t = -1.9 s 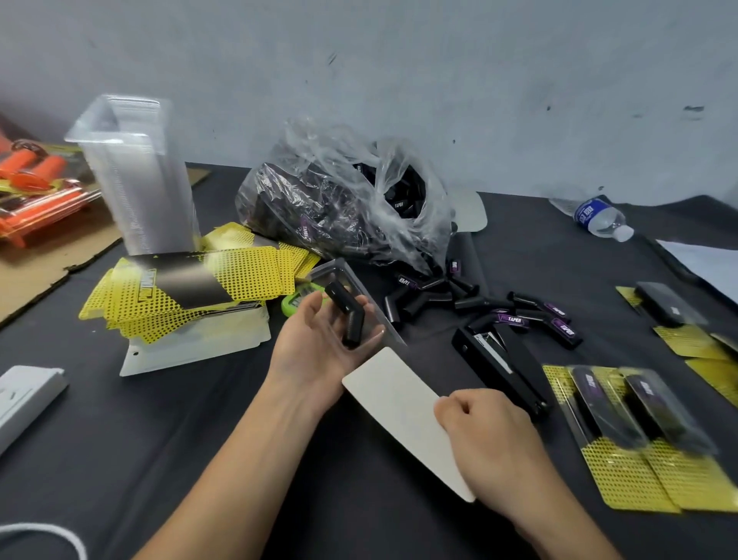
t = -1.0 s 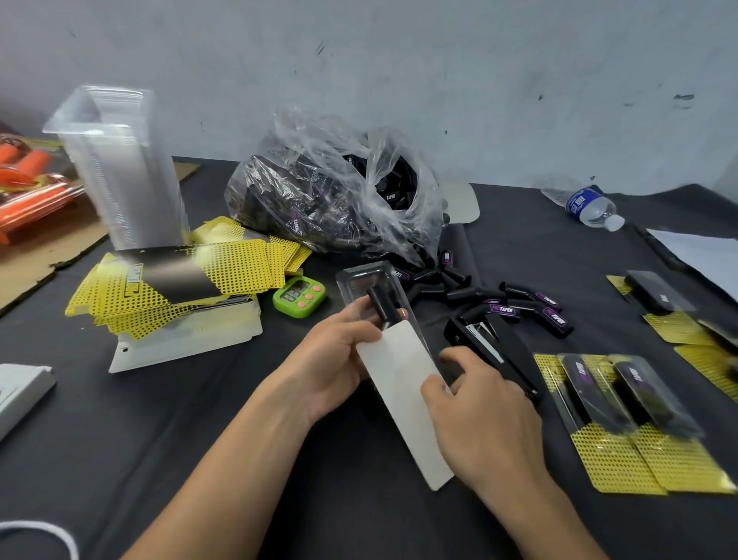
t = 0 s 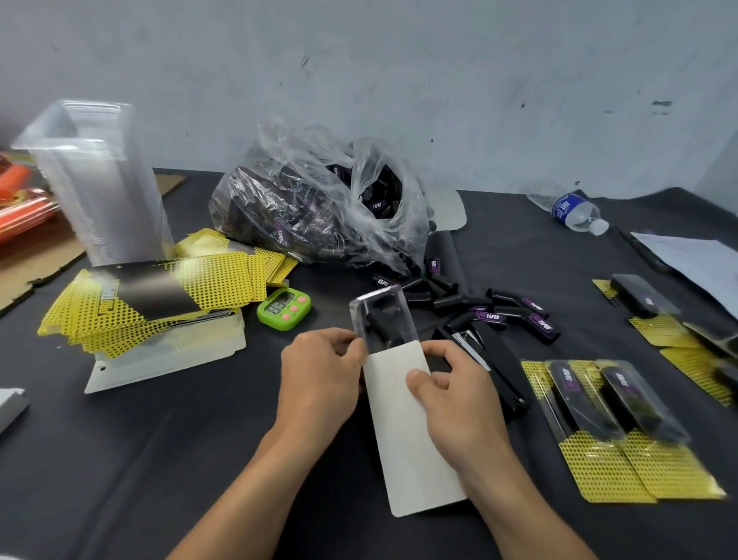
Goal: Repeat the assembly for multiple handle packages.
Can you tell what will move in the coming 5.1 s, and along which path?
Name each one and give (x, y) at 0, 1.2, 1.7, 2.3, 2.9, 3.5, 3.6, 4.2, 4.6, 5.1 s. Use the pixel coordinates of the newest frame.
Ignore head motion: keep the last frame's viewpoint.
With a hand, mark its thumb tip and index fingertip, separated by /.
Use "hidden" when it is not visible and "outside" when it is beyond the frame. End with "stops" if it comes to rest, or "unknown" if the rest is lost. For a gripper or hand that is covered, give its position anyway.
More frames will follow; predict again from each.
yellow backing card with white back: (413, 428) (418, 427) (414, 428) (417, 430) (414, 427) (412, 418) (404, 399) (399, 374) (383, 372) (374, 366)
clear blister shell with black handle: (387, 327) (397, 328) (398, 328) (395, 330) (397, 329) (397, 324) (380, 313) (387, 295) (363, 295) (373, 306)
left hand: (356, 339)/(358, 352) (369, 362)/(371, 346) (374, 366)/(378, 331) (378, 365)/(372, 330) (375, 381)/(376, 344) (378, 361)/(374, 351) (366, 354)/(361, 343) (377, 344)/(372, 347) (356, 327)/(351, 303) (347, 322)/(343, 308)
right hand: (411, 370)/(406, 352) (412, 364)/(416, 348) (409, 365)/(415, 353) (407, 367)/(411, 341) (414, 366)/(418, 337) (411, 354)/(422, 370) (408, 363)/(412, 362) (414, 355)/(422, 383) (400, 369)/(410, 393) (411, 389)/(415, 387)

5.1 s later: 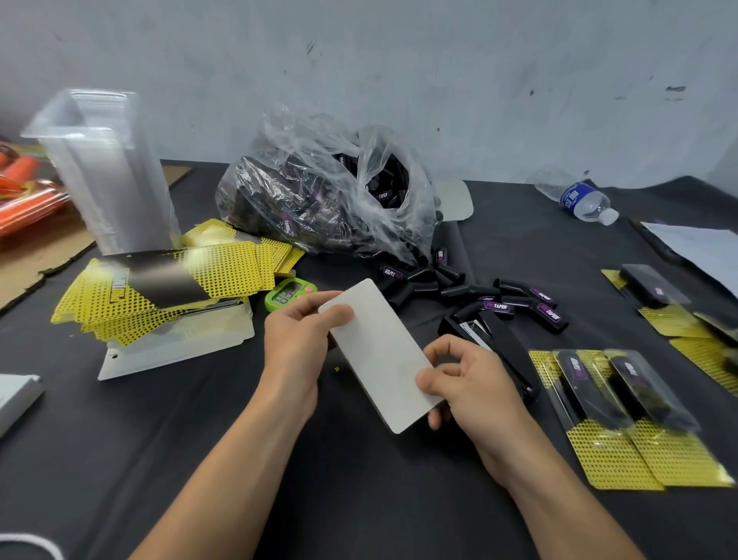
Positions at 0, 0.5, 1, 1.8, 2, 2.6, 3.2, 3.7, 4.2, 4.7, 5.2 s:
yellow backing card with white back: (382, 354) (391, 344) (390, 333) (374, 324) (362, 312) (369, 309) (368, 304) (368, 302) (378, 284) (399, 290) (397, 290)
clear blister shell with black handle: (381, 295) (392, 306) (403, 318) (379, 309) (365, 298) (364, 293) (361, 290) (361, 285) (374, 265) (396, 275) (394, 275)
black stapler: (496, 350) (496, 350) (496, 350) (479, 346) (468, 359) (464, 365) (460, 376) (486, 382) (434, 402) (434, 410) (434, 410)
left hand: (355, 310)/(351, 297) (366, 312)/(369, 306) (411, 323)/(420, 323) (367, 339)/(390, 307) (361, 331)/(381, 297) (359, 318)/(371, 286) (362, 315)/(371, 291) (358, 309)/(354, 301) (367, 298)/(380, 268) (389, 314)/(406, 268) (389, 311)/(406, 266)
right hand: (418, 377)/(423, 375) (430, 365)/(431, 359) (394, 378)/(396, 382) (473, 383)/(502, 302) (471, 395)/(476, 310) (436, 385)/(456, 343) (446, 374)/(454, 372) (474, 325)/(446, 350) (398, 399)/(399, 355) (395, 403)/(411, 346) (396, 390)/(407, 347)

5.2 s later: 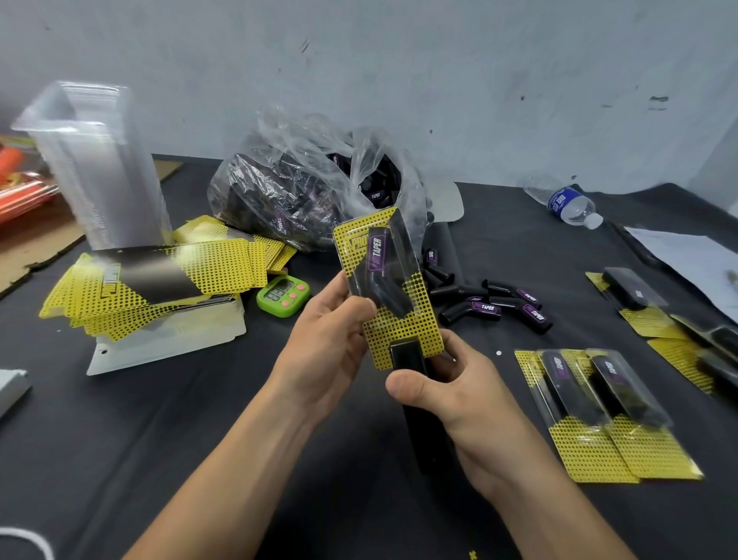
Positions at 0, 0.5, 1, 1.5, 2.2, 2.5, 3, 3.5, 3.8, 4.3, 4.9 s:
yellow backing card with white back: (387, 290) (388, 295) (391, 297) (356, 300) (404, 351) (400, 371) (385, 341) (426, 315) (428, 321) (432, 291) (709, 394)
clear blister shell with black handle: (385, 275) (386, 278) (389, 278) (354, 281) (409, 335) (400, 358) (383, 348) (428, 306) (433, 309) (442, 276) (710, 371)
black stapler: (421, 404) (422, 407) (424, 408) (433, 398) (448, 398) stops
left hand: (380, 309)/(397, 266) (381, 310)/(398, 272) (383, 311)/(402, 274) (360, 303)/(365, 285) (395, 316)/(419, 307) (377, 305)/(400, 313) (364, 302)/(381, 290) (378, 340)/(396, 319) (387, 352)/(396, 327) (396, 334)/(397, 314) (647, 460)/(607, 399)
right hand: (386, 387)/(396, 345) (389, 376)/(393, 347) (384, 378)/(393, 346) (402, 355)/(396, 363) (431, 326)/(418, 327) (420, 346)/(411, 339) (408, 341)/(407, 323) (462, 310)/(450, 304) (457, 319)/(447, 319) (445, 322)/(438, 323) outside/(734, 370)

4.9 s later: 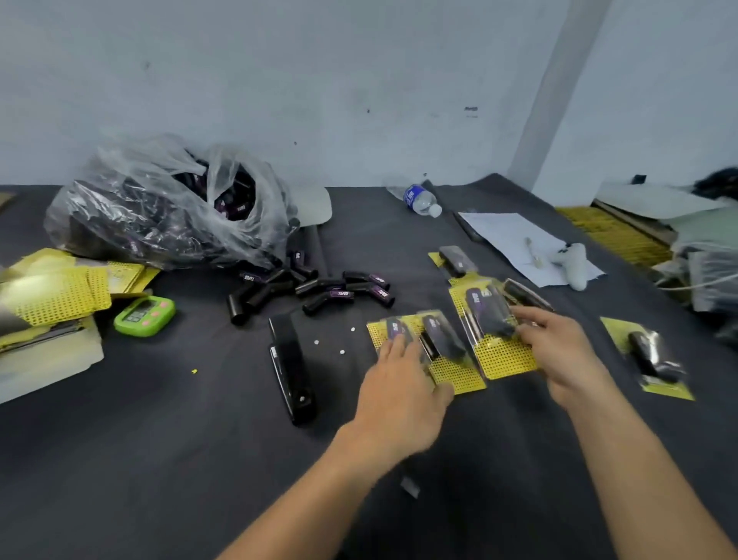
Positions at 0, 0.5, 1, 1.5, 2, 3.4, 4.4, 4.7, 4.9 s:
yellow backing card with white back: (494, 329) (448, 342) (452, 334) (463, 346) stops
clear blister shell with black handle: (490, 313) (445, 328) (448, 323) (455, 332) stops
clear plastic blister shell: hidden hidden hidden hidden hidden outside (219, 331) (209, 369) (187, 368)
left hand: (444, 384)/(425, 349) (391, 372)/(396, 346) (408, 375)/(406, 334) (378, 331)/(392, 289) (27, 249)/(28, 248) outside (173, 322)/(177, 292) (196, 319)/(208, 302) (184, 350)/(191, 310)
right hand: (521, 330)/(502, 309) (485, 340)/(466, 327) (447, 339)/(437, 345) (398, 330)/(372, 321) (86, 277)/(50, 252) outside (220, 310)/(223, 326) (195, 325)/(221, 341) (246, 264)/(239, 278)

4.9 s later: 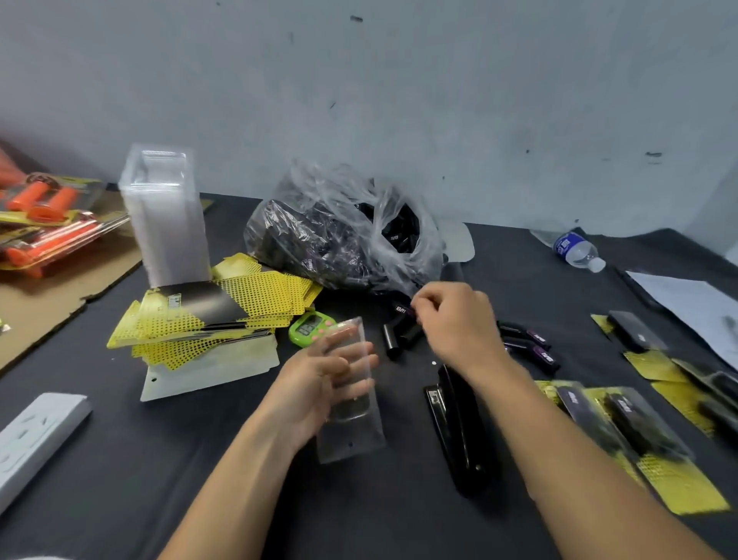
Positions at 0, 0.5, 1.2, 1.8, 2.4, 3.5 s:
black angled handle with purple label: hidden (427, 296) (408, 357) (357, 373) (354, 376) (357, 360)
left hand: (347, 373)/(356, 334) (340, 377)/(347, 347) (346, 358)/(356, 348) (336, 324)/(377, 345) (309, 323)/(358, 334) (329, 336)/(369, 339)
right hand: (420, 301)/(411, 314) (422, 304)/(420, 297) (404, 364)/(411, 354) (340, 375)/(373, 395) (356, 378)/(377, 353) (351, 378)/(345, 356)

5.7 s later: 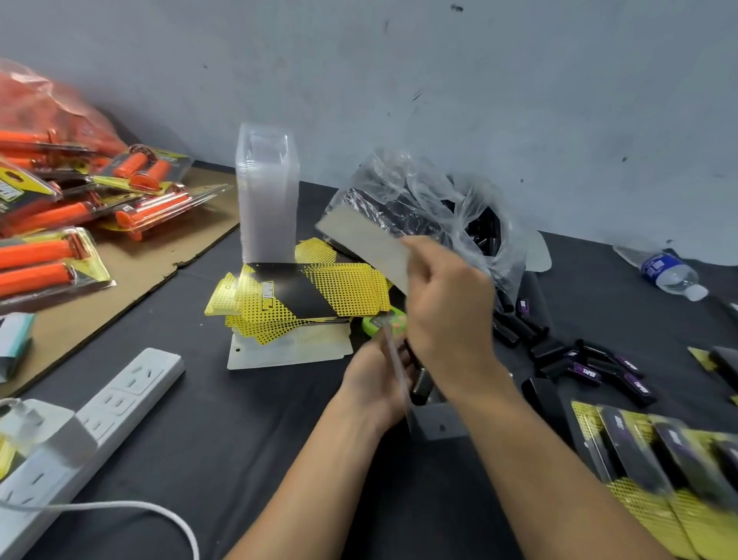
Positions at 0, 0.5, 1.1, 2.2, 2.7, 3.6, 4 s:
clear plastic blister shell: (420, 390) (417, 372) (417, 368) (429, 341) (447, 344) (451, 347) (457, 350)
black angled handle with purple label: (422, 384) (417, 362) (415, 361) (430, 345) (450, 347) (456, 349) (460, 353)
yellow backing card with white back: (372, 245) (489, 470) (478, 477) (448, 436) (451, 432) (457, 431) (459, 434)
left hand: (411, 323)/(434, 326) (410, 322)/(422, 326) (392, 317)/(419, 321) (398, 322)/(424, 338) (412, 346)/(425, 346) (415, 352)/(426, 356) (428, 379)/(428, 352)
right hand: (419, 251)/(399, 237) (472, 485)/(476, 433) (467, 500)/(475, 459) (440, 424)/(451, 415) (451, 415)/(458, 413) (474, 403)/(483, 430) (459, 409)/(472, 426)

